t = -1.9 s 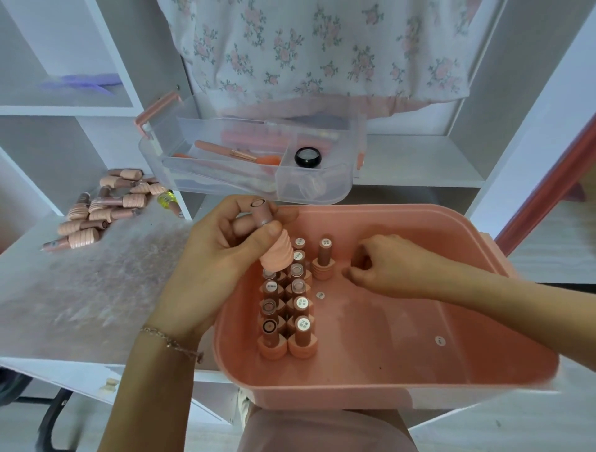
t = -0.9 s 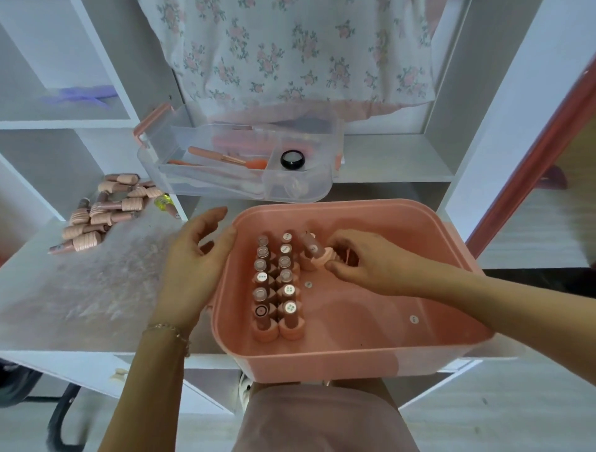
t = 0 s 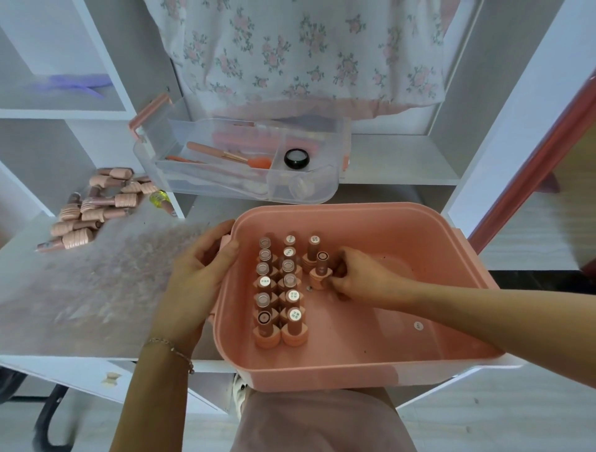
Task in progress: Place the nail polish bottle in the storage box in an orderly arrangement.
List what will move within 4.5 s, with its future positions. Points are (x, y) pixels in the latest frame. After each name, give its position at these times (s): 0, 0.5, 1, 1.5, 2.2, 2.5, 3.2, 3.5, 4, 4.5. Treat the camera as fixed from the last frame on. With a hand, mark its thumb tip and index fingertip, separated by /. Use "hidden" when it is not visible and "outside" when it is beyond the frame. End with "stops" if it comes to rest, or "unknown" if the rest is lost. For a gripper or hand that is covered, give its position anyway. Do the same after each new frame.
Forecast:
pink nail polish bottle: (71, 226) (71, 226) (71, 226) (71, 226) (71, 226) (71, 226) (60, 227) (25, 229) (242, 244) (333, 280)
pink nail polish bottle: (69, 240) (69, 240) (69, 240) (69, 240) (69, 240) (69, 240) (16, 249) outside (149, 235) (254, 223)
left hand: (238, 236)/(241, 219) (237, 236)/(240, 219) (237, 236)/(240, 220) (242, 240)/(247, 224) (26, 246)/(33, 239) (46, 239)/(34, 230) (15, 243)/(12, 243) outside (154, 204)/(181, 202) (261, 210)/(266, 195)
right hand: (327, 278)/(330, 273) (322, 274)/(328, 270) (318, 275)/(326, 268) (319, 255)/(331, 268) (97, 239)/(98, 229) (91, 222)/(85, 211) (64, 218)/(71, 210) (39, 190)/(43, 200) (248, 186)/(252, 199) (317, 270)/(326, 265)

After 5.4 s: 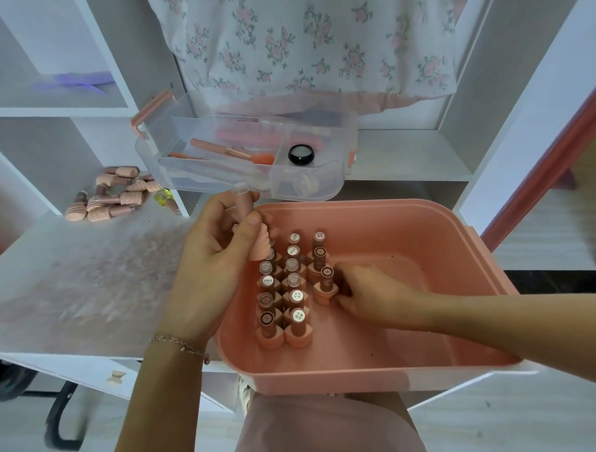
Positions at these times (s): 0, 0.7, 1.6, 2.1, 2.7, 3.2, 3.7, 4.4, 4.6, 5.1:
pink nail polish bottle: (326, 285) (319, 280) stops
pink nail polish bottle: (252, 227) (250, 225) (250, 227) (275, 236) (306, 246) (327, 297) (323, 295) (321, 295) (320, 294) (322, 299)
left hand: (259, 215)/(263, 197) (259, 213)/(263, 191) (261, 217)/(266, 192) (283, 242)/(281, 216) (268, 226)/(271, 190) (241, 237)/(240, 207) (231, 247)/(233, 218) (232, 246)/(235, 220) stops
right hand: (336, 289)/(336, 287) (328, 284)/(332, 282) (333, 287)/(342, 285) (306, 272)/(322, 271) (309, 259)/(311, 252) (335, 301)/(338, 300) (329, 300)/(329, 298) (329, 299)/(333, 298) (328, 298)/(335, 295) (329, 302)/(330, 288)

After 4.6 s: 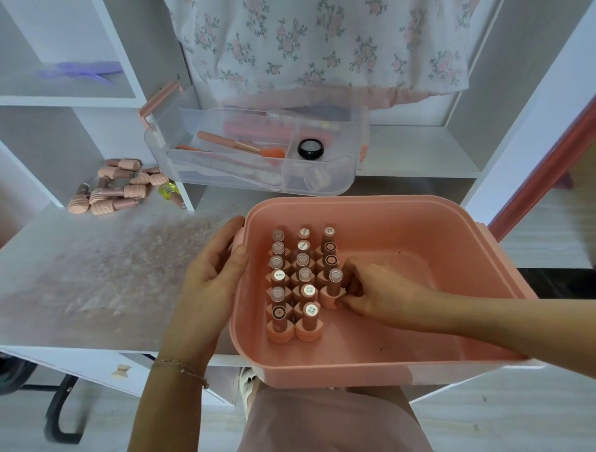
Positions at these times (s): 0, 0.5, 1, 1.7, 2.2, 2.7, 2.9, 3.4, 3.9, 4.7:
pink nail polish bottle: (127, 192) (127, 192) (127, 192) (127, 192) (130, 205) (48, 193) (67, 189) (316, 257) (361, 315) (345, 310)
pink nail polish bottle: (111, 206) (111, 206) (111, 206) (111, 206) (107, 213) outside outside (197, 219) (274, 231) (272, 228)
left hand: (244, 242)/(245, 214) (244, 245)/(247, 217) (225, 223)/(231, 201) (61, 229)/(57, 211) (105, 211)/(94, 187) (35, 233)/(8, 239) (9, 214)/(5, 220) (227, 231)/(231, 198) (295, 249)/(295, 228) (298, 245)/(290, 223)
right hand: (337, 294)/(346, 290) (339, 298)/(339, 284) (294, 204)/(284, 206) (121, 202)/(115, 179) (120, 217)/(114, 195) (40, 202)/(30, 199) (52, 190)/(45, 194) (304, 263)/(326, 258) (354, 319)/(351, 307) (351, 317)/(352, 308)

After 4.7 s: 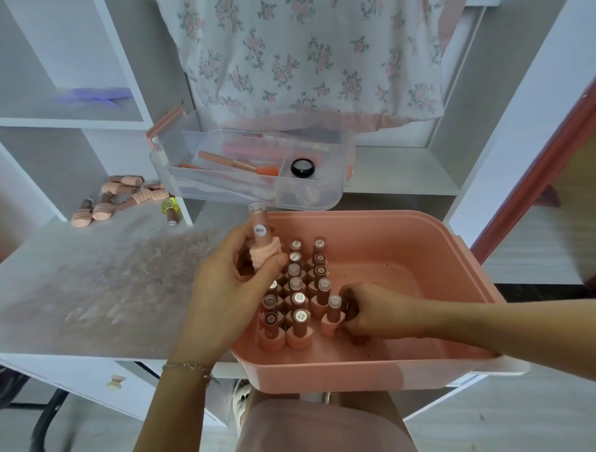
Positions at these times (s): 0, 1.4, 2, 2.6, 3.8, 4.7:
pink nail polish bottle: (264, 238) (263, 237) (288, 254) (357, 315) (338, 336) (327, 331)
left hand: (288, 254)/(280, 234) (284, 256)/(273, 234) (302, 278)/(290, 252) (274, 261)/(274, 241) (232, 253)/(229, 228) (231, 254)/(228, 229)
right hand: (339, 325)/(340, 316) (338, 332)/(343, 317) (297, 248)/(291, 241) (353, 304)/(354, 299) (338, 323)/(327, 316) (327, 321)/(316, 312)

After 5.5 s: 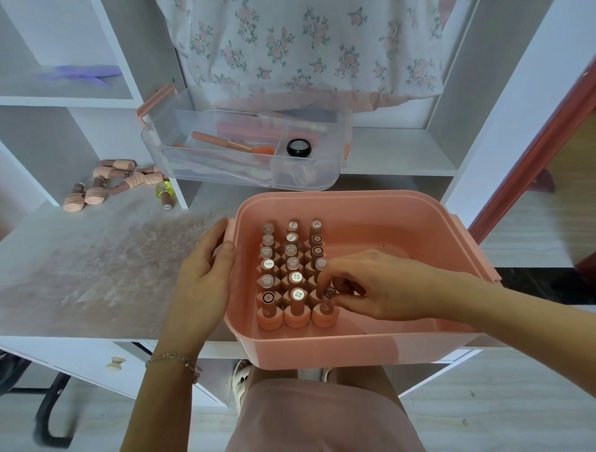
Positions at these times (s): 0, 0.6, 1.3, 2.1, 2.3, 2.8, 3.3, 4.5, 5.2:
yellow nail polish bottle: (165, 194) (165, 194) (165, 194) (165, 194) (165, 194) (165, 194) (138, 202) (317, 197) (346, 249)
pink nail polish bottle: (74, 199) (74, 199) (74, 199) (74, 199) (74, 199) (74, 199) (69, 194) (216, 172) (270, 177)
left hand: (227, 235)/(223, 210) (227, 234)/(225, 209) (228, 235)/(224, 209) (236, 236)/(237, 213) (168, 204)/(180, 189) (37, 222)/(36, 212) (65, 194)/(63, 205) (223, 190)/(218, 164) (286, 194)/(275, 177)
right hand: (325, 298)/(312, 288) (324, 301)/(313, 290) (324, 300)/(313, 290) (302, 239)/(287, 226) (230, 198)/(217, 188) (126, 206)/(142, 195) (141, 203)/(134, 188) (313, 189)/(315, 185) (343, 244)/(332, 225)

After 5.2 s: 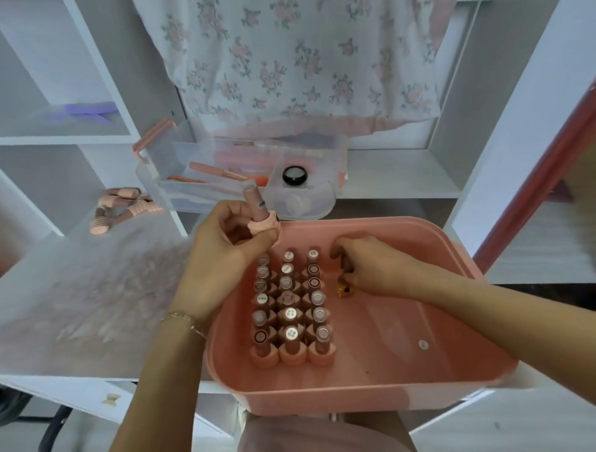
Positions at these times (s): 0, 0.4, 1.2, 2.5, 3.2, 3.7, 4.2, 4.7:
yellow nail polish bottle: (346, 281) (350, 281) (338, 272) stops
pink nail polish bottle: (261, 214) (272, 230) (274, 232) (286, 239) (353, 257) (357, 292) (354, 289) (341, 286)
left hand: (277, 231)/(265, 214) (286, 246)/(274, 228) (287, 249)/(277, 232) (293, 258)/(290, 237) (307, 259)/(304, 227) (249, 241)/(247, 216) (240, 247)/(262, 237) (239, 246)/(255, 236)
right hand: (343, 276)/(331, 256) (350, 288)/(348, 277) (346, 277)/(345, 280) (350, 260)/(351, 268) (356, 228)/(358, 229) (355, 284)/(350, 273) (358, 301)/(358, 295) (346, 297)/(351, 299)

